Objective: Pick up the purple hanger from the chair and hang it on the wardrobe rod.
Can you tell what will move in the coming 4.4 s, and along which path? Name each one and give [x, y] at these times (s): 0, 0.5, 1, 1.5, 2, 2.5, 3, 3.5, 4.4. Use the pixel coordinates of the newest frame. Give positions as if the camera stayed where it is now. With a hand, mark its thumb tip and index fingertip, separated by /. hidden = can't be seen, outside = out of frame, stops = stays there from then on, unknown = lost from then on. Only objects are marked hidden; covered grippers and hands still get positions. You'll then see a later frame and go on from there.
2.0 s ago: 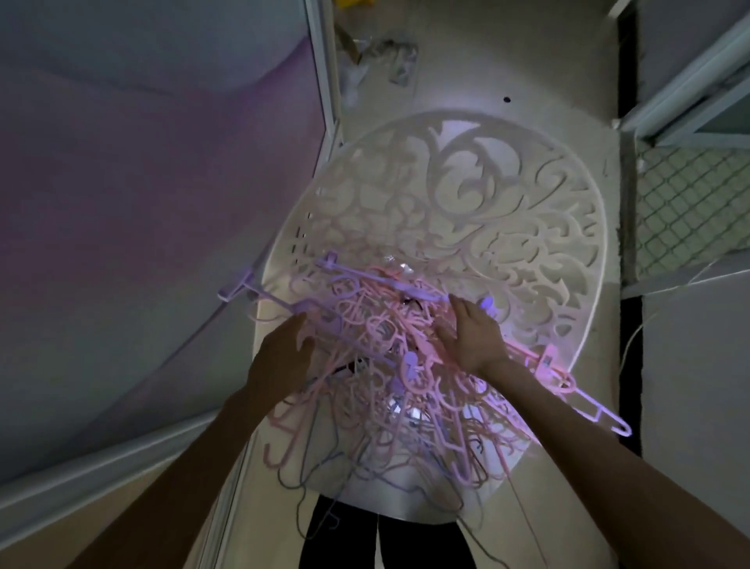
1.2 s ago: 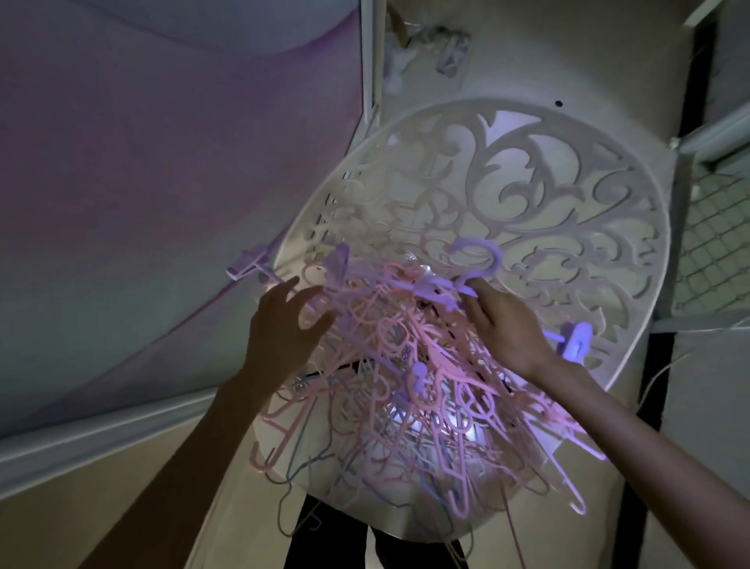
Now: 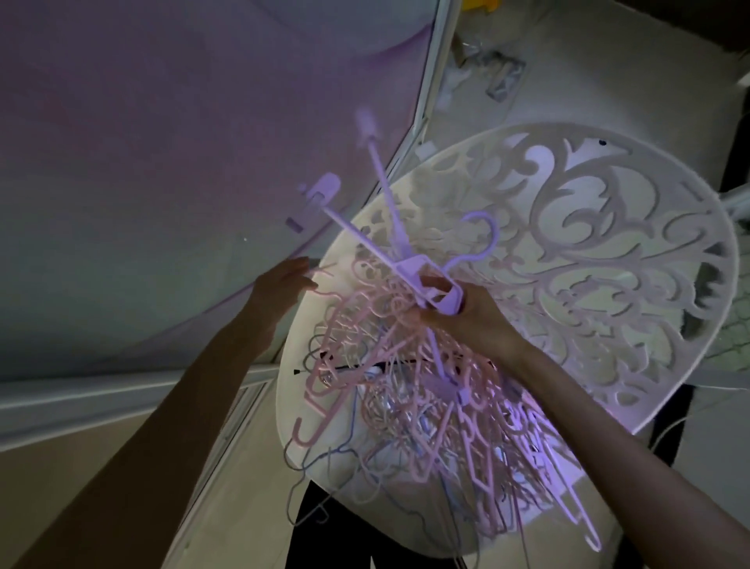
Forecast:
purple clip hanger: [412, 273] [457, 287] outside hidden hidden hidden hidden hidden hidden
purple clip hanger: [410, 270] [474, 278] outside hidden hidden hidden hidden hidden hidden
left hand: [323, 271]/[317, 266] [415, 325]/[453, 308] unknown
right hand: [417, 313]/[417, 275] [463, 358]/[465, 337] unknown

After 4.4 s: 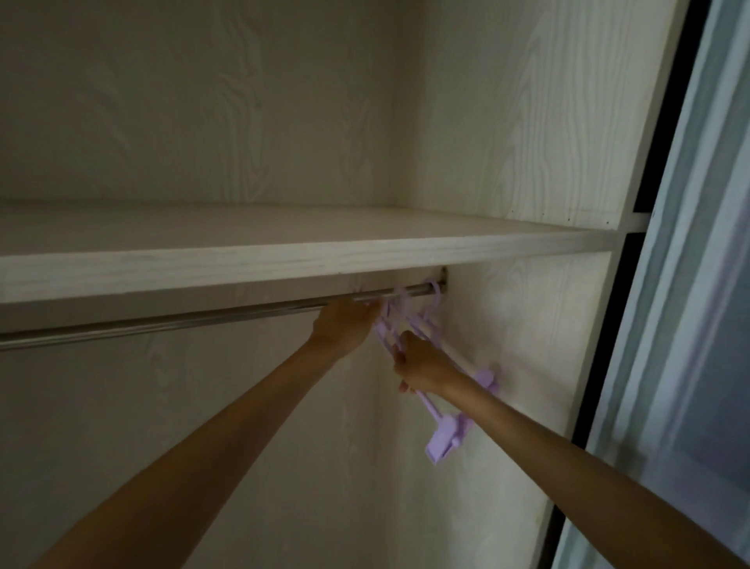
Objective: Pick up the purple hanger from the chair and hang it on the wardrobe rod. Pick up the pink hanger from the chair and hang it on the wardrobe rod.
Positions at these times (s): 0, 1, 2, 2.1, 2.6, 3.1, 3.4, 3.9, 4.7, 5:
purple clip hanger: [396, 348] [386, 344] [423, 340] stops
left hand: [384, 297]/[379, 316] [305, 316]/[321, 279] [383, 406]/[381, 376] [418, 445]/[422, 426] outside outside outside outside outside outside
right hand: [395, 356]/[396, 355] [385, 310]/[388, 274] [447, 391]/[440, 365] [475, 451]/[468, 428] outside outside outside outside outside outside

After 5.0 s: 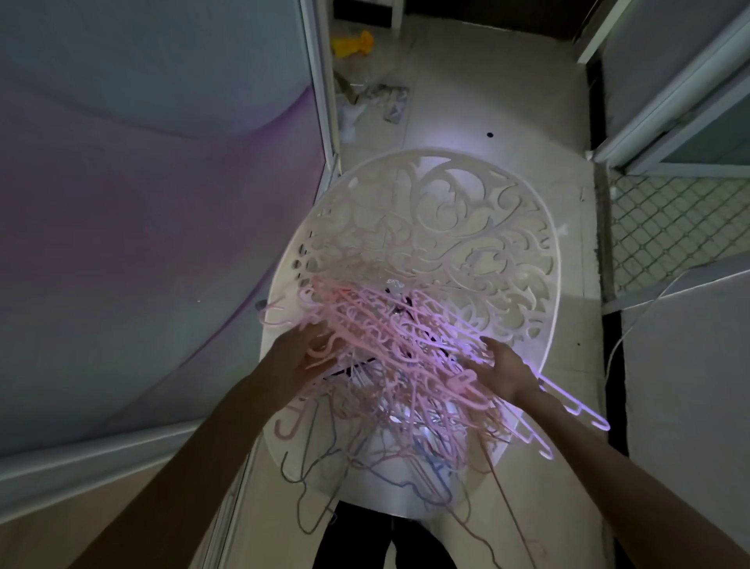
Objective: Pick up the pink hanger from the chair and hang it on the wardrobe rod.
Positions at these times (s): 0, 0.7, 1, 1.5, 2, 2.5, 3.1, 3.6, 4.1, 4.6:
salmon pink clip hanger: [381, 346] [387, 391] outside hidden hidden hidden hidden hidden hidden hidden
light pink plastic hanger: [498, 366] [533, 419] outside hidden hidden hidden hidden hidden hidden hidden
left hand: [329, 326]/[334, 322] [261, 394]/[262, 402] outside unknown
right hand: [461, 362]/[480, 342] [492, 412]/[475, 391] outside unknown

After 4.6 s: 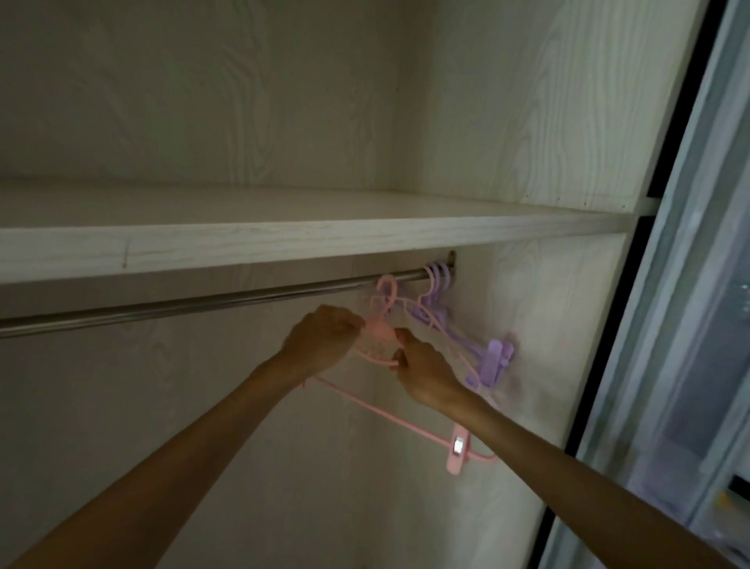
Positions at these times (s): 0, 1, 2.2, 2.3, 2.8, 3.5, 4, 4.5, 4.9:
salmon pink clip hanger: [384, 375] [381, 361] [405, 359] [412, 356] [411, 353] [411, 353] hidden hidden hidden
left hand: [356, 324]/[362, 319] [388, 282]/[374, 271] [329, 282]/[339, 269] [329, 282]/[340, 266] [402, 400]/[403, 376] outside outside outside outside
right hand: [400, 355]/[393, 333] [384, 331]/[397, 320] [412, 298]/[405, 262] [421, 298]/[411, 262] [502, 401]/[493, 392] outside outside outside outside

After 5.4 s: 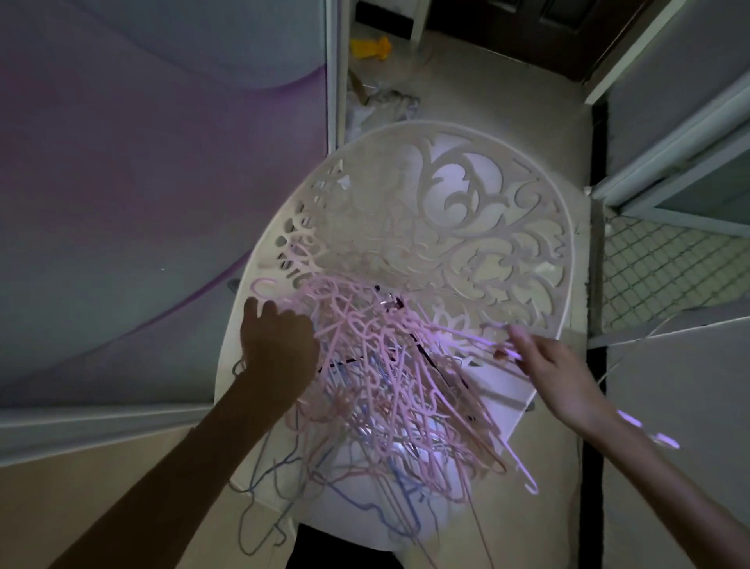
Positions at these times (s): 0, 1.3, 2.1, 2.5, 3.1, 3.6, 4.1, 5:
light pink plastic hanger: [527, 370] [526, 384] [464, 380] [443, 384] [449, 386] [452, 397] [481, 402] [421, 385]
light pink plastic hanger: hidden hidden [397, 385] [393, 385] [392, 389] [399, 395] [423, 408] [391, 399]
left hand: [310, 325]/[299, 323] [389, 321]/[392, 328] [373, 311]/[376, 308] [380, 311]/[381, 311] [401, 298]/[385, 309] [380, 322]/[381, 327] [402, 336]/[398, 336] [364, 298]/[371, 314]
right hand: [512, 322]/[497, 357] [514, 381]/[497, 380] [464, 300]/[459, 296] [423, 324]/[427, 332] [428, 320]/[431, 322] [433, 347]/[438, 351] [452, 358]/[455, 380] [424, 312]/[425, 309]

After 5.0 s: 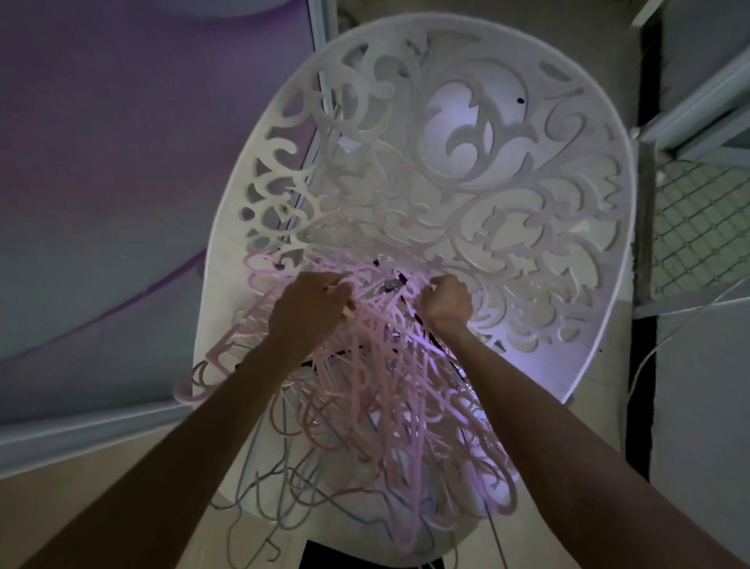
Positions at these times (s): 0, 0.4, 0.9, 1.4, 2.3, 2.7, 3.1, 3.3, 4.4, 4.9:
light pink plastic hanger: [428, 381] [451, 383] [492, 458] hidden hidden hidden hidden hidden hidden hidden
light pink plastic hanger: [387, 405] [375, 417] outside hidden hidden hidden hidden hidden hidden hidden
left hand: [349, 279]/[359, 298] [344, 298]/[346, 309] [267, 355]/[272, 394] unknown
right hand: [433, 290]/[434, 286] [434, 322]/[438, 321] [479, 377]/[466, 398] unknown

